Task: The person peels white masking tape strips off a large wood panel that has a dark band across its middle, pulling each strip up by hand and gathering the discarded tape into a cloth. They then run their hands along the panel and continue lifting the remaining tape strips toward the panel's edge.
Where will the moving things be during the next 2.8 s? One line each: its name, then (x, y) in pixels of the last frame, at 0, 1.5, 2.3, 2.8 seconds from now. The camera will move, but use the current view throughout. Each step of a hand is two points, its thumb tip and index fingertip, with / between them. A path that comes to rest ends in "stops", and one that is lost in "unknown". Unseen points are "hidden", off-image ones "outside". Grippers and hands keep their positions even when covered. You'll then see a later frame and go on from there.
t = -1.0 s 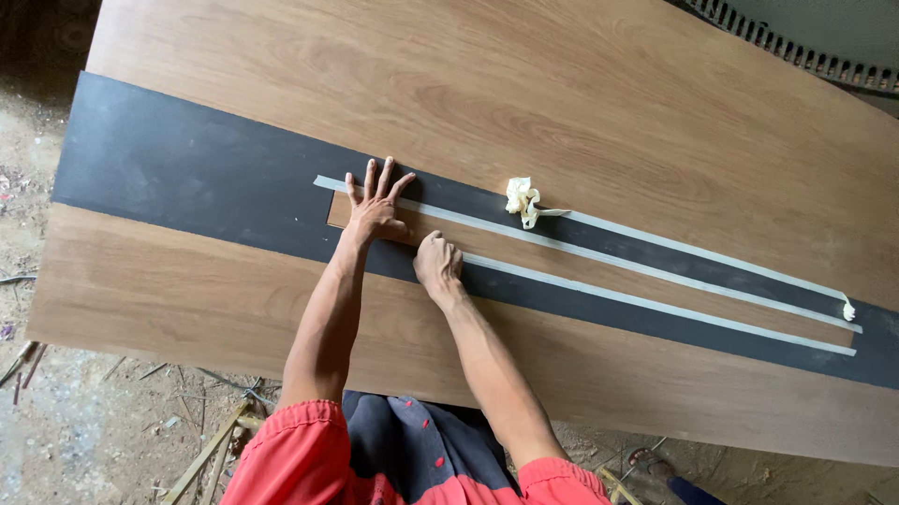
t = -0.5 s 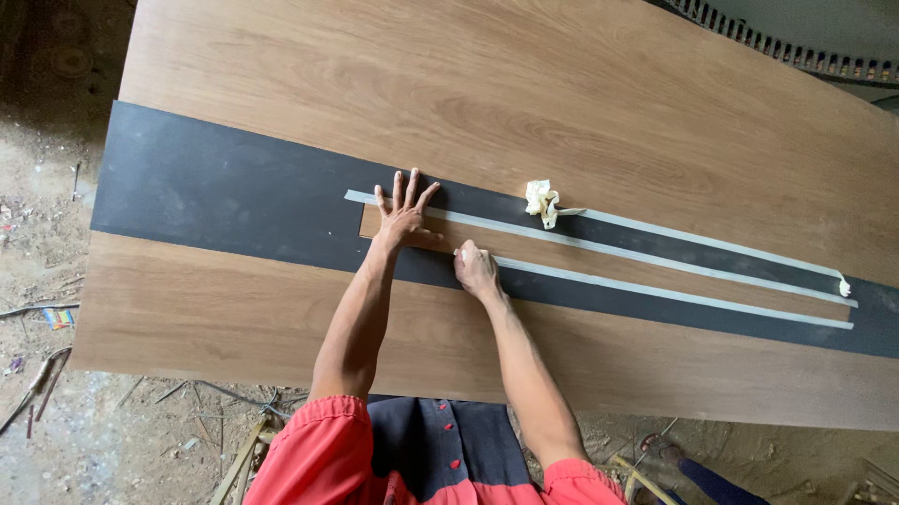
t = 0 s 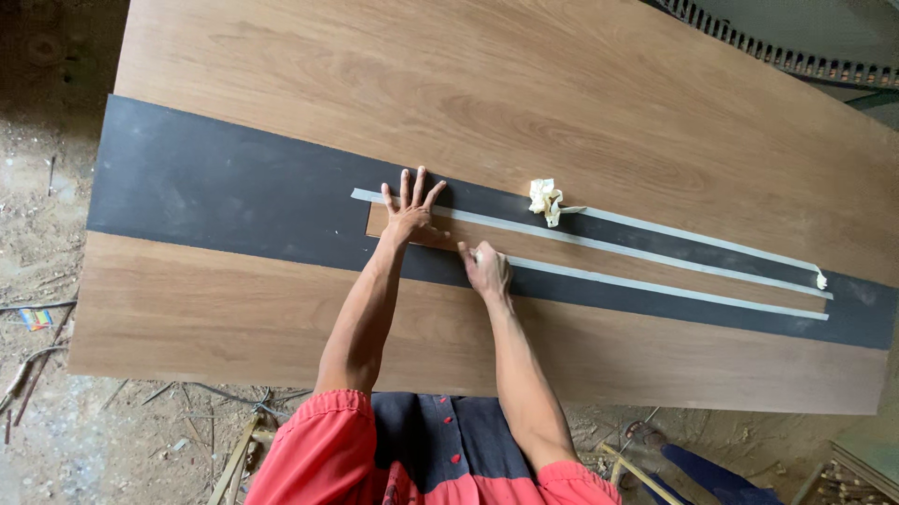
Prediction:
white masking tape strip with crumpled end: (479, 257) (492, 251) (489, 231) (489, 233)
left hand: (452, 241)/(445, 177) (431, 216)/(418, 175) (446, 273)/(407, 246) (445, 275)/(405, 247)
right hand: (465, 239)/(475, 252) (497, 227)/(499, 237) (456, 229)/(470, 231) (481, 236)/(491, 241)

